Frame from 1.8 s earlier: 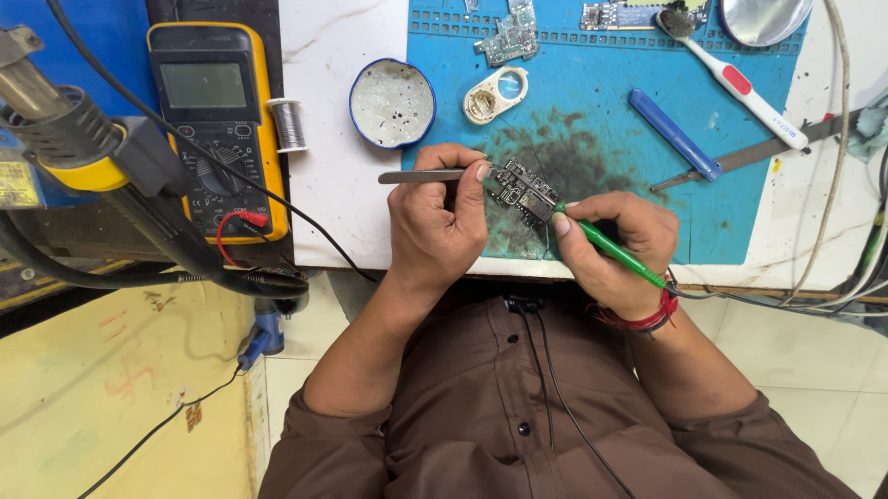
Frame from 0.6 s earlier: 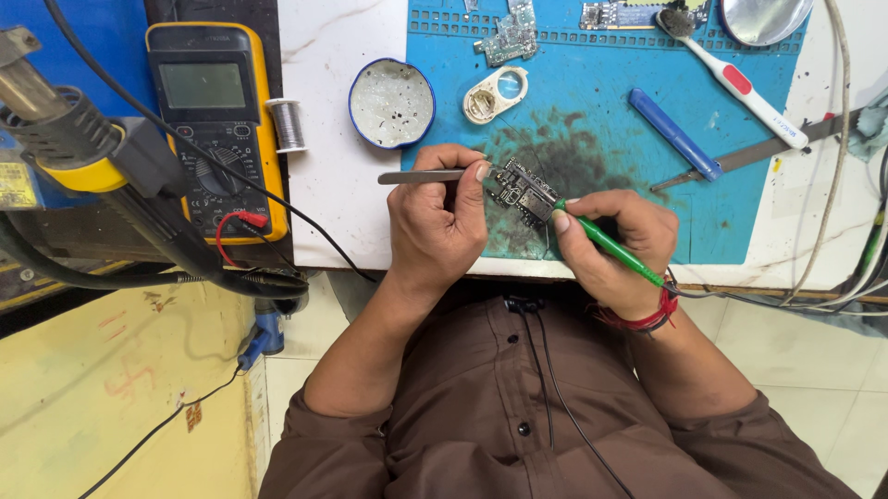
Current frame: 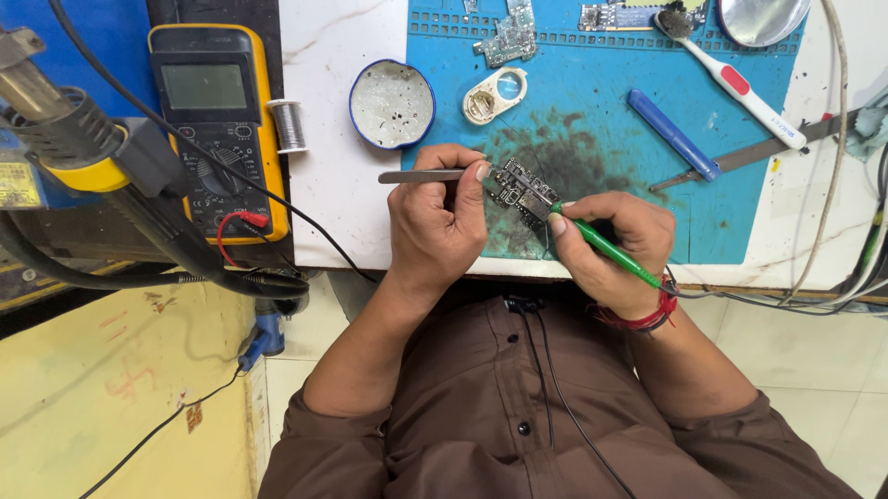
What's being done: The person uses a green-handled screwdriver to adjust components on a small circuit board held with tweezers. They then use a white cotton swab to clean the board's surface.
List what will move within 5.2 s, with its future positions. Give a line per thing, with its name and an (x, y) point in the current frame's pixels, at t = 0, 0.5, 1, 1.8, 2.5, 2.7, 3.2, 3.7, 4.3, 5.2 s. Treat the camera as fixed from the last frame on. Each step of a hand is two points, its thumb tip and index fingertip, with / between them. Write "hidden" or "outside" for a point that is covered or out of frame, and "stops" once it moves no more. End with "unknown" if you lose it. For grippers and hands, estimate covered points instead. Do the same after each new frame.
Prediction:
green-handled soldering iron: (590, 236) (589, 212) (570, 199) (586, 191) (611, 223) (606, 224) (604, 230) stops
metal tweezers: (437, 175) (437, 172) (426, 174) (434, 210) (444, 175) (443, 176) (441, 178) (448, 180) stops
small black circuit board: (526, 191) (526, 191) (525, 192) (535, 171) stops
left hand: (483, 162)/(477, 161) (479, 160)/(473, 160) (471, 158)/(463, 155) (476, 193)/(461, 167) (491, 164)/(487, 159) stops
right hand: (559, 214)/(571, 208) (542, 217)/(566, 175) (559, 191)/(544, 151) (549, 204)/(580, 141) (590, 211)/(604, 203) (583, 213)/(599, 203) (580, 215)/(593, 212) (575, 216)/(587, 213) stops

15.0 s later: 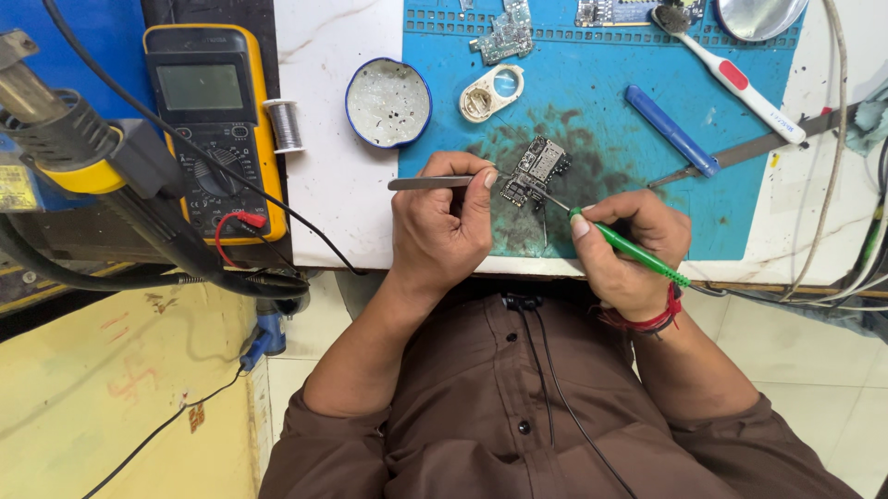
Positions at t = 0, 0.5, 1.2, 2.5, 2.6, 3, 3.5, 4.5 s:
green-handled soldering iron: (605, 231) (605, 232) (605, 232) (579, 188) (578, 188) (616, 201) (606, 236) (604, 237)
small black circuit board: (534, 173) (534, 173) (534, 173) (526, 155) stops
left hand: (490, 170)/(484, 172) (490, 171)/(485, 173) (489, 171)/(486, 173) (492, 166)/(484, 150) (494, 166)/(484, 152) (496, 165)/(487, 157) (502, 166)/(493, 163) (502, 165)/(494, 165)
right hand: (581, 219)/(593, 216) (580, 219)/(592, 217) (581, 215)/(593, 210) (536, 195)/(556, 140) (539, 195)/(558, 141) (599, 196)/(611, 165) (586, 220)/(599, 217) (584, 217)/(596, 216)

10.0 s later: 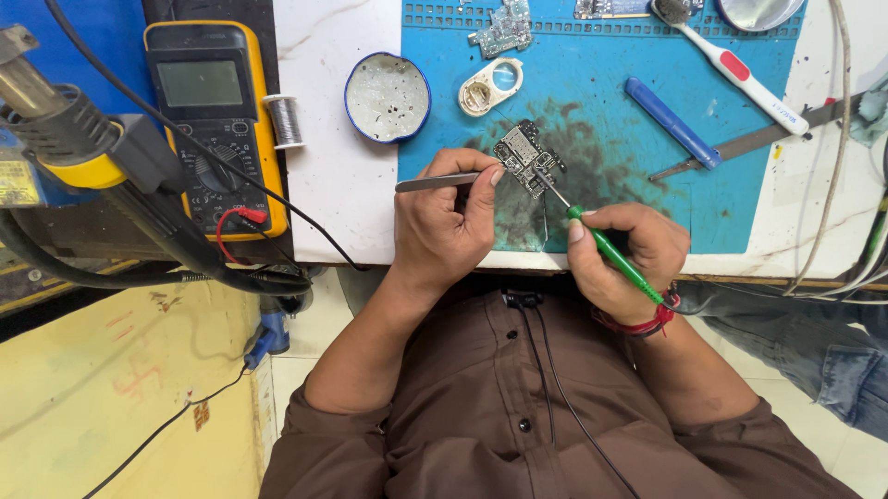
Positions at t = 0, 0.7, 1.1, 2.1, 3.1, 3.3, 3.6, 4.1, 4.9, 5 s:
green-handled soldering iron: (598, 238) (601, 241) (595, 189) (584, 199) (599, 171) (606, 196) (605, 208) (601, 224) (594, 228) (593, 225)
metal tweezers: (452, 179) (451, 179) (449, 177) (440, 176) (434, 221) (424, 192) (436, 184) stops
small black circuit board: (527, 157) (527, 157) (527, 157) (518, 169) (506, 175) stops
left hand: (496, 167)/(488, 167) (494, 166)/(487, 166) (493, 167)/(485, 164) (490, 163)/(479, 160) (470, 195)/(458, 169) (479, 176)/(476, 161) (483, 170)/(481, 163) stops
right hand: (578, 221)/(589, 218) (581, 221)/(593, 221) (528, 213)/(578, 149) (557, 193)/(558, 160) (595, 179)/(594, 135) (585, 172)/(587, 148) (588, 201)/(595, 186) (580, 217)/(593, 210) (570, 216)/(580, 208) (571, 215)/(580, 208)

